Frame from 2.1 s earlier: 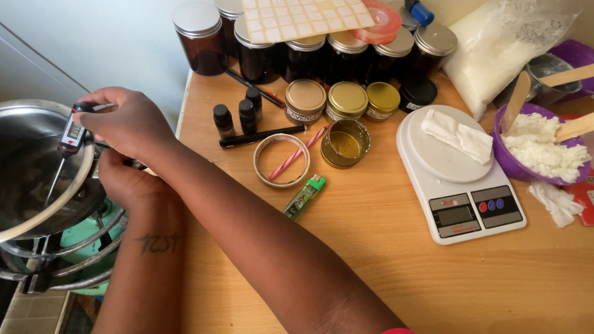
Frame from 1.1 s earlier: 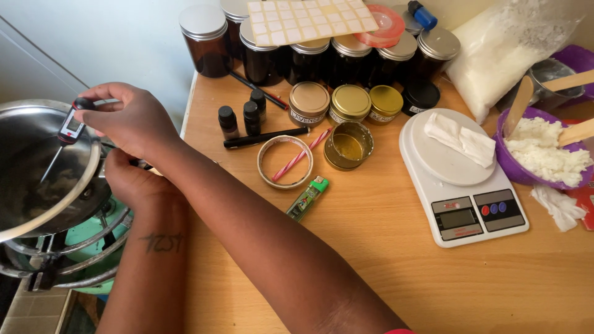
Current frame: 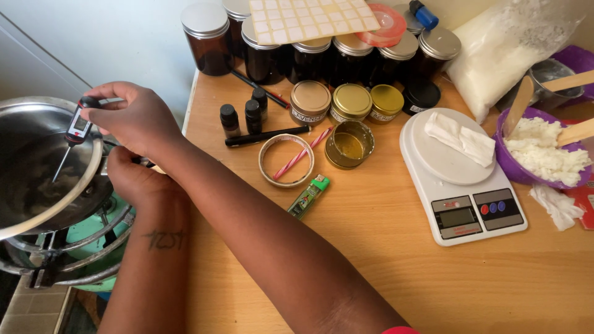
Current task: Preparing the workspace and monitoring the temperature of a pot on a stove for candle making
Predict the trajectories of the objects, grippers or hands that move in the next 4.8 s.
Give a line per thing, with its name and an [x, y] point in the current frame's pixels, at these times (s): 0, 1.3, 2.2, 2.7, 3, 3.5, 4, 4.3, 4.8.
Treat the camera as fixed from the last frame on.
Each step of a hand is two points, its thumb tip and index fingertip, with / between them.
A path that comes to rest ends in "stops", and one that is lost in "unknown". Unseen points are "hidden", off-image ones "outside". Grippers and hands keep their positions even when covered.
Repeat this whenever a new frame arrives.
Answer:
digital probe thermometer: [76, 133] [162, 133] [172, 141] [172, 164] [171, 167] [145, 107] outside [19, 125] [68, 133]
steel saucepan with handle: [38, 166] [26, 168] [30, 169] [31, 168] [29, 169] [20, 170] [13, 174] [16, 173] [21, 172]
right hand: [81, 112]/[82, 98] [222, 88]/[201, 68] [234, 118]/[218, 102] [221, 142]/[201, 128] [217, 145]/[200, 130] [190, 85]/[184, 67] [5, 80]/[1, 54] [19, 113]/[7, 92] [67, 114]/[60, 99]

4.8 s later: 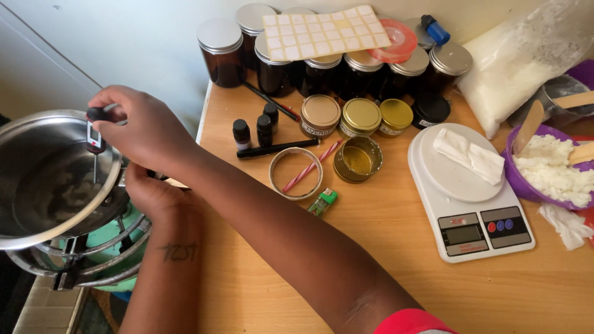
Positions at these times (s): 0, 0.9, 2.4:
right hand: [95, 125]/[89, 110] [112, 120]/[111, 105] [112, 123]/[110, 109]

